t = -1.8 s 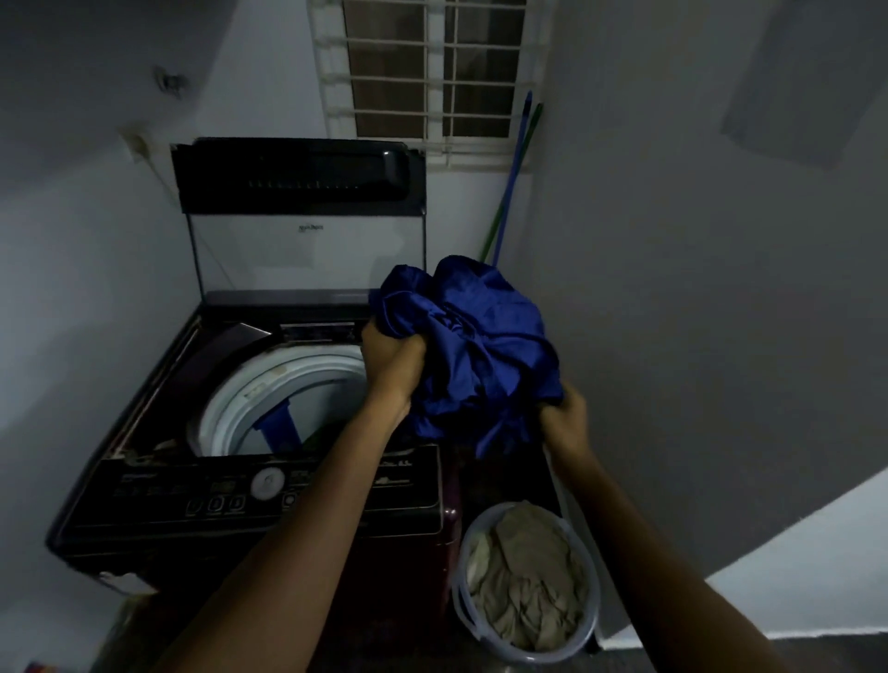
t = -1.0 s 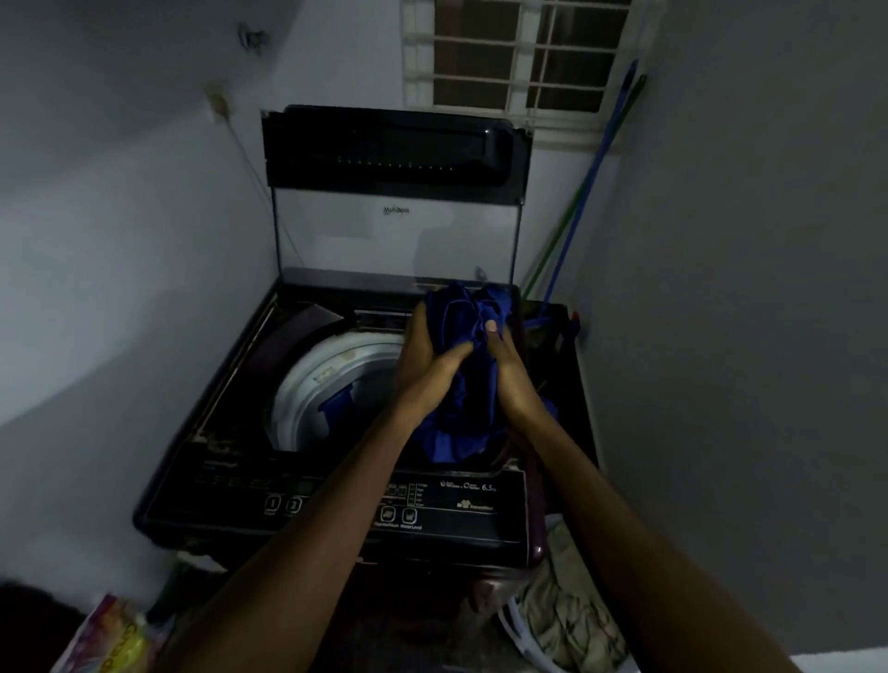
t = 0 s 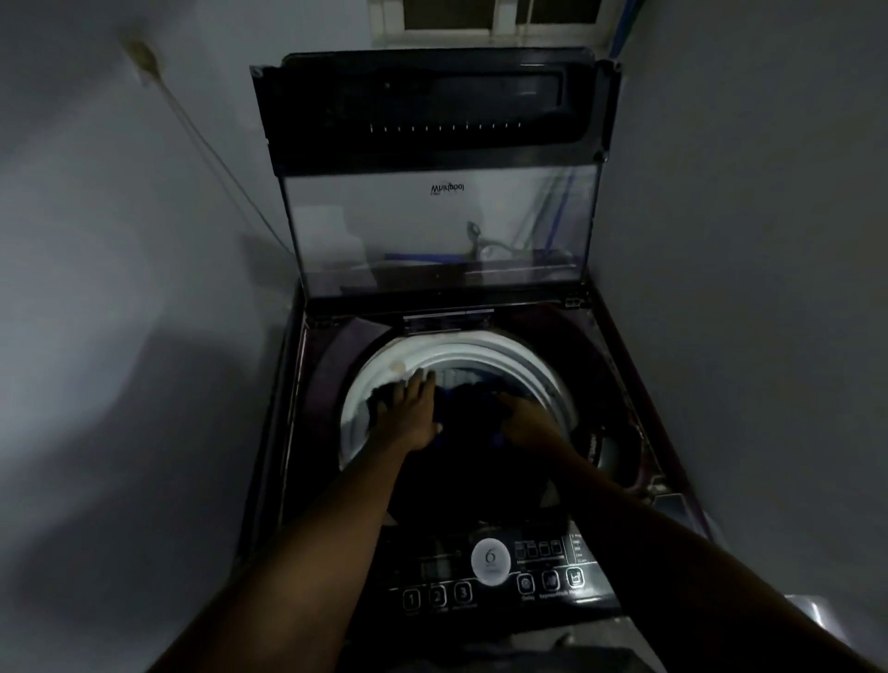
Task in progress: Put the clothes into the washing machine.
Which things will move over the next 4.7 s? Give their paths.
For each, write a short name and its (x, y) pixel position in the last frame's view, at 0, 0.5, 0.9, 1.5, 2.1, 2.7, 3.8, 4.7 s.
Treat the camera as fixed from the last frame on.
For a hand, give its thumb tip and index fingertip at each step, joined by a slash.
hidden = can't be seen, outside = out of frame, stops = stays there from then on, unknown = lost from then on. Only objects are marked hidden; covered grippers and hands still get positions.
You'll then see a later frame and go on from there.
blue satin cloth: (469, 423) (480, 449) stops
large beige cloth: (654, 557) (654, 557) (654, 557) (654, 557) (654, 557) (654, 557) (728, 556) outside
left hand: (443, 422)/(429, 370) (483, 430)/(471, 397) (624, 460)/(599, 425) (848, 568)/(808, 509) (854, 592)/(796, 551) (735, 609)/(712, 588) (744, 522)/(751, 513) outside/(873, 478)
right hand: (498, 424)/(491, 399) (546, 424)/(535, 411) (674, 462)/(648, 435) (879, 564)/(860, 521) outside (773, 592)/(767, 570) (737, 574)/(740, 538) outside

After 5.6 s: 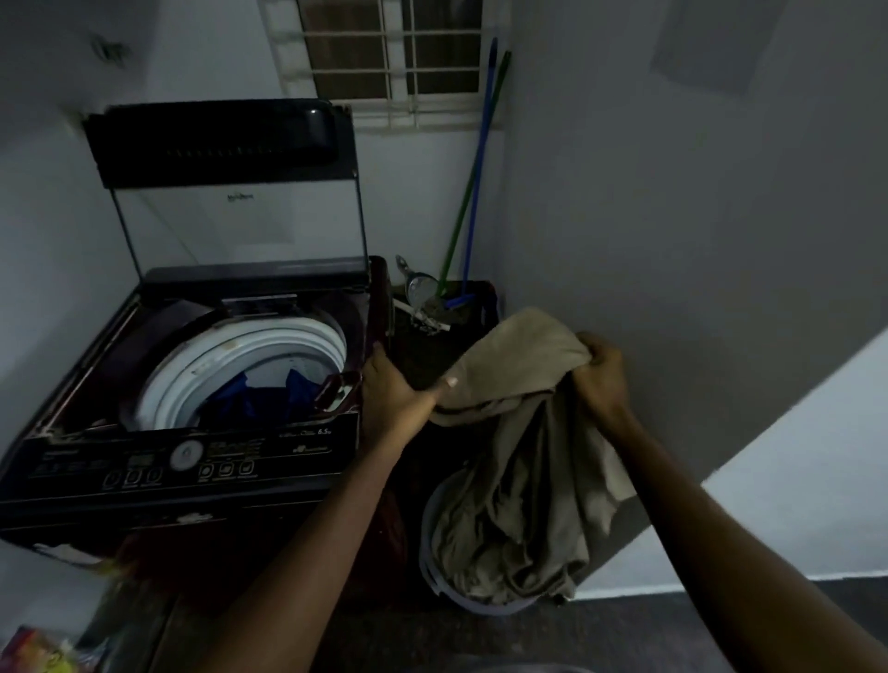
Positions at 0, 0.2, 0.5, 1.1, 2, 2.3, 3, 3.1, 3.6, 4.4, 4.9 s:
large beige cloth: (527, 444) (526, 448) (487, 432) (460, 397) (468, 382) (479, 388) (476, 424) (475, 416) (473, 369) (466, 365) (441, 335)
left hand: (457, 380)/(385, 343) (516, 395)/(475, 333) (467, 321)/(453, 312) (391, 290)/(374, 282) (431, 303)/(420, 290) (419, 300)/(408, 286) (497, 364)/(482, 336) (489, 344)/(472, 320) (456, 253)/(441, 236) (451, 319)/(421, 308) (417, 281)/(390, 278)
right hand: (561, 347)/(554, 348) (501, 321)/(486, 311) (505, 359)/(509, 303) (528, 373)/(516, 366) (529, 347)/(519, 355) (530, 359)/(519, 351) (511, 339)/(487, 329) (514, 360)/(482, 328) (526, 383)/(528, 386) (464, 299)/(445, 277) (487, 385)/(492, 376)

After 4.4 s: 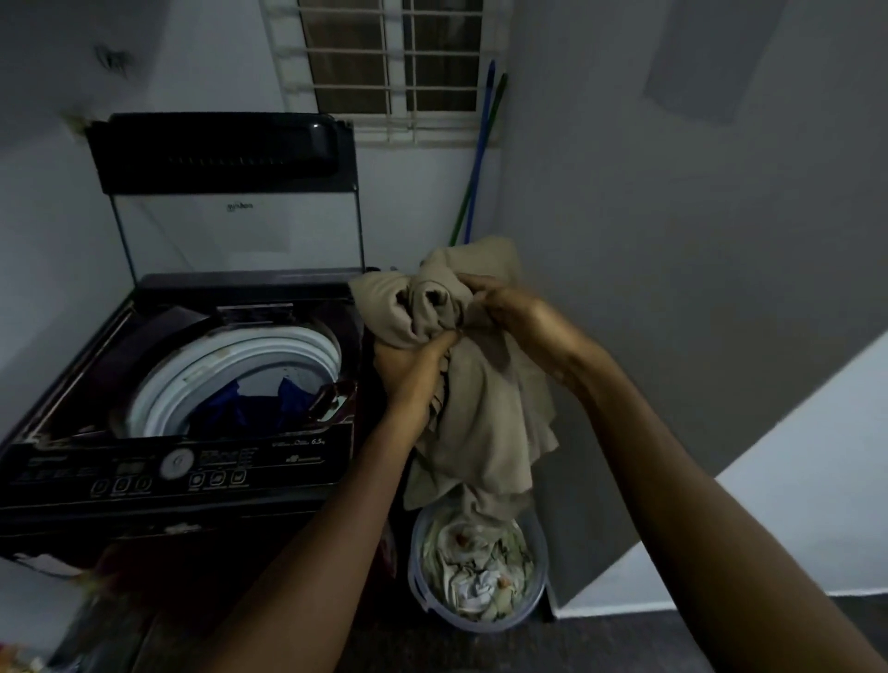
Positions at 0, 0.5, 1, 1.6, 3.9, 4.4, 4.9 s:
large beige cloth: (472, 372) (449, 340) (465, 311) (333, 296) hidden (281, 392) (268, 394)
left hand: (457, 327)/(428, 315) (426, 288)/(399, 284) (407, 315)/(354, 282) (245, 286)/(243, 295) unknown
right hand: (471, 307)/(453, 285) (489, 393)/(494, 384) (439, 271)/(427, 263) (254, 292)/(244, 261) unknown

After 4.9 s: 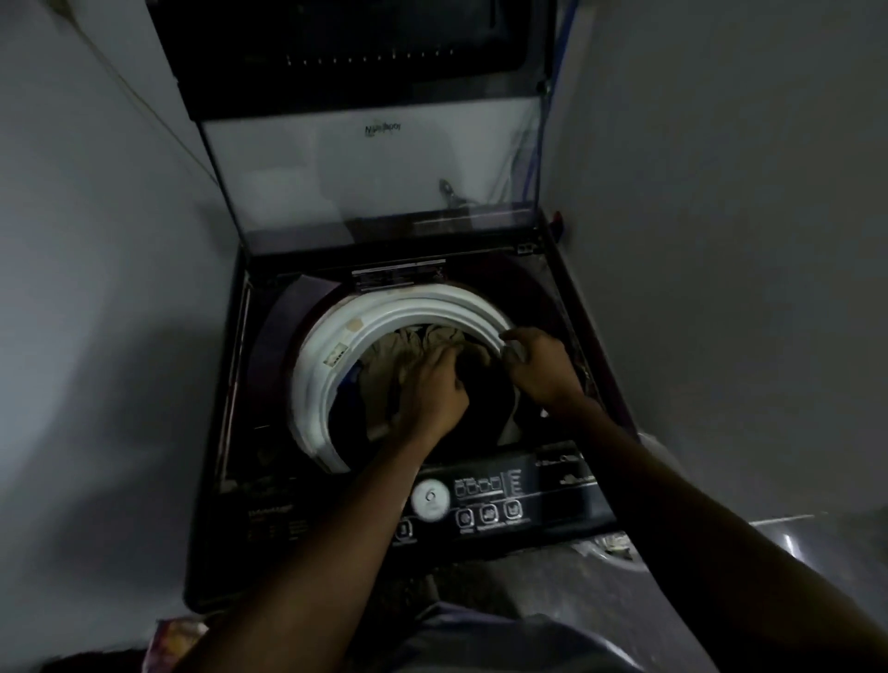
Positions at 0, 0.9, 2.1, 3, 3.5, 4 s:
white floral sheet: (619, 548) (619, 548) (645, 498) (706, 491) (855, 483) outside
left hand: (450, 376)/(455, 345) (736, 469)/(734, 432) (628, 531)/(623, 509) (681, 519)/(652, 499) (752, 440)/(705, 430) outside
right hand: (504, 353)/(502, 339) (778, 449)/(758, 432) (662, 518)/(652, 505) (749, 474)/(739, 468) outside (870, 415)/(861, 397)

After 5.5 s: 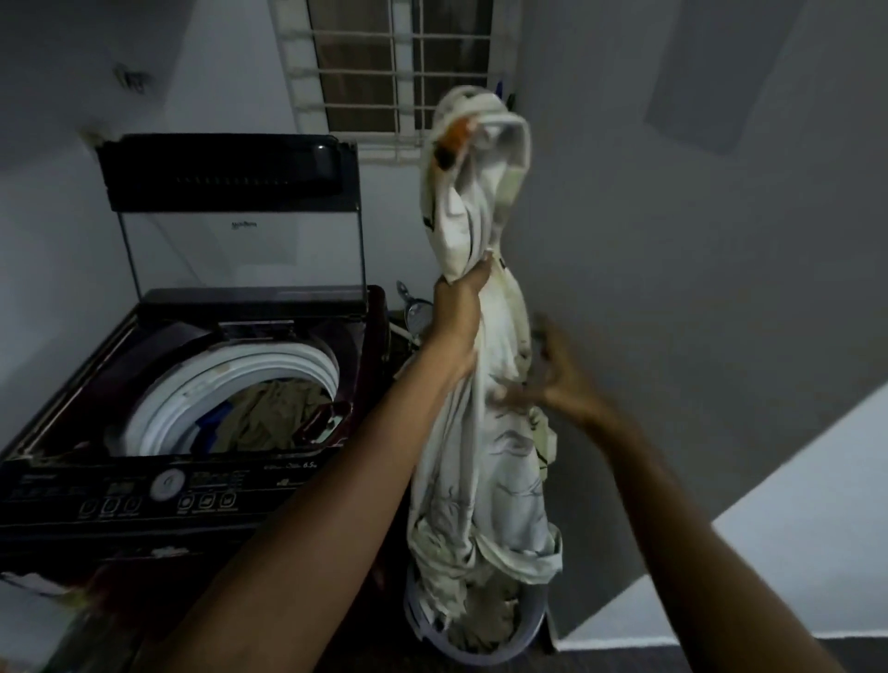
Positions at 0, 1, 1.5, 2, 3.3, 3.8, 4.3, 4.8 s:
white floral sheet: (481, 382) (513, 417) (498, 444) (490, 452) (497, 442) (477, 403) (458, 383) (489, 387)
left hand: (490, 264)/(488, 259) (472, 342)/(470, 318) (472, 291)/(502, 302) (480, 298)/(453, 299) (474, 395)/(477, 366) (461, 317)/(448, 309) (401, 355)/(418, 361) (471, 353)/(422, 314)
right hand: (494, 391)/(518, 323) (555, 311)/(546, 302) (505, 344)/(515, 351) (467, 385)/(456, 345) (508, 322)/(467, 324) (540, 362)/(554, 318) (515, 430)/(508, 428) (501, 341)/(480, 332)

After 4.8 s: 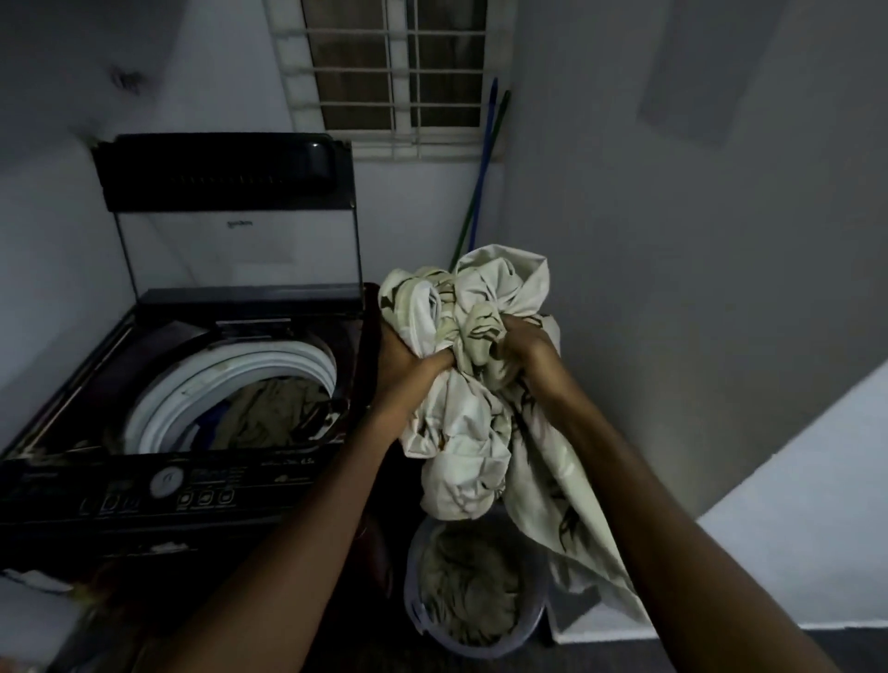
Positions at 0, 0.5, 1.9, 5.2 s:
white floral sheet: (483, 382) (468, 392) (266, 317) hidden
left hand: (465, 348)/(416, 310) (457, 348)/(416, 320) (243, 295)/(222, 282) unknown
right hand: (495, 336)/(473, 327) (502, 335)/(462, 333) (291, 274)/(289, 262) unknown

